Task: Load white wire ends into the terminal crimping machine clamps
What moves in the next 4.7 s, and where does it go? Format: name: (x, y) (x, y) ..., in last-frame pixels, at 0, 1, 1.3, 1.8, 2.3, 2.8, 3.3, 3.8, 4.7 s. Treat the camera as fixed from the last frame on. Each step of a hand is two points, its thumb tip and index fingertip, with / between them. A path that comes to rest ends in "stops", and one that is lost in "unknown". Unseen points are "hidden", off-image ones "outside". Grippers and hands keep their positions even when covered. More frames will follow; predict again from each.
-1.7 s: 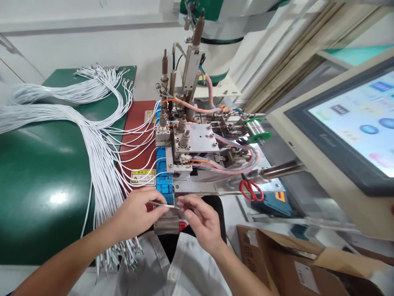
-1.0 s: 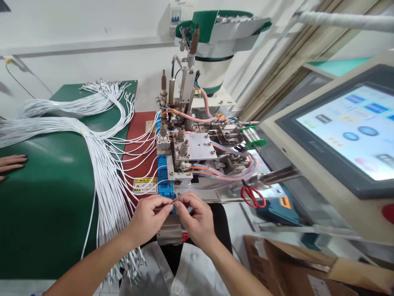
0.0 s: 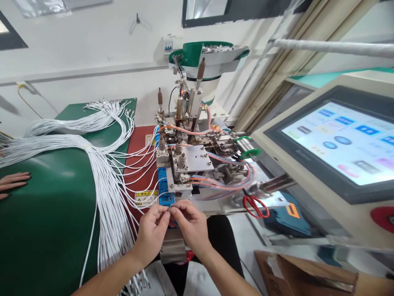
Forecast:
white wire: (166, 209) (169, 212) (170, 212) (169, 209) (168, 211) (168, 211) (158, 196) stops
white wire: hidden hidden hidden hidden hidden hidden (149, 254) (168, 212) (164, 208)
left hand: (170, 211)/(172, 214) (170, 214)/(172, 217) (171, 216)/(174, 217) (162, 210)/(168, 211) (161, 210)/(166, 213) (161, 211)/(167, 214) (153, 250)/(151, 255) (167, 213)/(169, 205) (164, 208)/(166, 209)
right hand: (174, 208)/(172, 209) (177, 210)/(176, 220) (177, 211)/(176, 217) (181, 209)/(180, 215) (180, 204)/(181, 213) (180, 203)/(183, 217) (199, 202)/(196, 215) (177, 214)/(174, 212) (170, 206)/(169, 209)

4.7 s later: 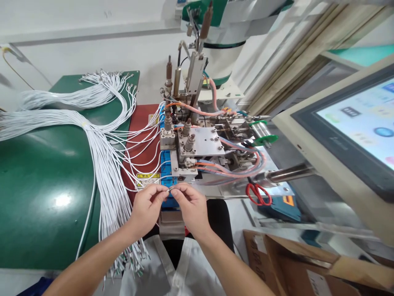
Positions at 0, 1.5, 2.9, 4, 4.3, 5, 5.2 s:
white wire: (166, 191) (170, 194) (170, 193) (168, 185) (160, 179) stops
left hand: (166, 191)/(168, 192) (168, 195)/(171, 193) (161, 192)/(168, 195) (162, 192)/(168, 188) (131, 166)/(132, 162) (109, 152)/(98, 142) (117, 159)/(106, 148)
right hand: (173, 189)/(171, 193) (177, 194)/(176, 195) (182, 193)/(181, 198) (201, 185)/(194, 194) (215, 191)/(208, 204) (218, 194)/(212, 204) (221, 198)/(213, 206)

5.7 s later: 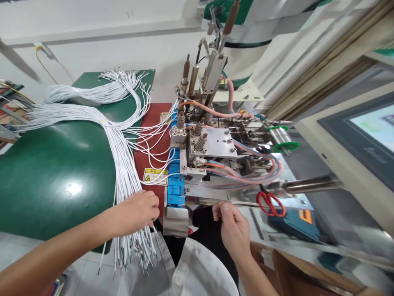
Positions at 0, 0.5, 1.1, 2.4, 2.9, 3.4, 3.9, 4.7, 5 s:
white wire: (154, 226) (185, 193) (182, 193) (180, 191) (181, 189) (180, 191) (179, 189) stops
left hand: (157, 221)/(153, 221) (180, 196)/(189, 188) (181, 194)/(184, 193) (178, 194)/(182, 197) (177, 191)/(180, 194) (176, 193)/(179, 185) (167, 189)/(177, 189) (165, 189)/(171, 191) (167, 190)/(171, 190)
right hand: (223, 203)/(216, 215) (192, 197)/(189, 198) (191, 192)/(188, 195) (187, 193)/(184, 197) (186, 195)/(185, 204) (189, 192)/(186, 195) (191, 192)/(188, 196) (190, 184)/(189, 195) (189, 183)/(190, 195)

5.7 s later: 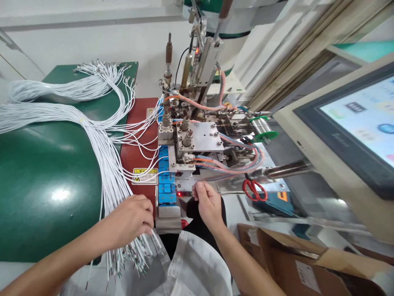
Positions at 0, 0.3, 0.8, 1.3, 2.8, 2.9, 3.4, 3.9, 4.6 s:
white wire: (154, 234) (167, 209) (176, 196) (173, 193) (171, 198) (171, 200) (169, 193) (169, 188) (168, 188)
left hand: (154, 228)/(151, 232) (166, 209)/(167, 213) (173, 198)/(177, 190) (175, 195)/(179, 195) (170, 201)/(176, 206) (170, 202)/(173, 208) (171, 196)/(173, 199) (162, 190)/(167, 189) (159, 189)/(165, 191)
right hand: (198, 182)/(195, 194) (194, 191)/(187, 197) (189, 191)/(182, 192) (182, 192)/(179, 195) (179, 198)/(177, 202) (178, 199)/(176, 204) (177, 193)/(175, 196) (182, 188)/(180, 194) (178, 183)/(180, 193)

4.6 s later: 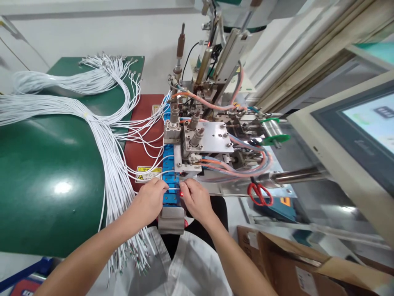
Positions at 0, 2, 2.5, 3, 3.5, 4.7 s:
white wire: (172, 188) (161, 176) stops
white wire: hidden hidden hidden hidden (143, 224) (179, 190)
left hand: (163, 188)/(169, 190) (137, 139)/(141, 131) (137, 133)/(139, 133) (133, 134)/(135, 137) (146, 211)/(145, 211) (177, 191)/(184, 190)

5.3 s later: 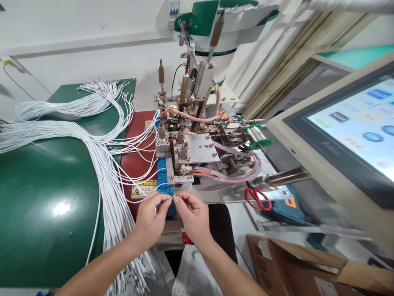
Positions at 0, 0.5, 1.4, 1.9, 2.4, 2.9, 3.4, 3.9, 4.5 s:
white wire: (170, 198) (169, 199) (167, 204) (169, 204) (169, 204) (168, 202) (167, 202) (165, 197) (157, 186)
left hand: (169, 199)/(173, 202) (169, 201)/(172, 202) (165, 207)/(170, 210) (168, 207)/(173, 208) (167, 206)/(171, 205) (160, 202)/(165, 204) (160, 201)/(164, 205) (156, 206)/(163, 202) (163, 233)/(163, 236)
right hand: (176, 197)/(174, 202) (176, 197)/(174, 200) (174, 203)/(175, 213) (177, 204)/(175, 209) (177, 205)/(175, 207) (181, 202)/(179, 206) (178, 195)/(180, 206) (191, 190)/(189, 201) (196, 199)/(188, 209)

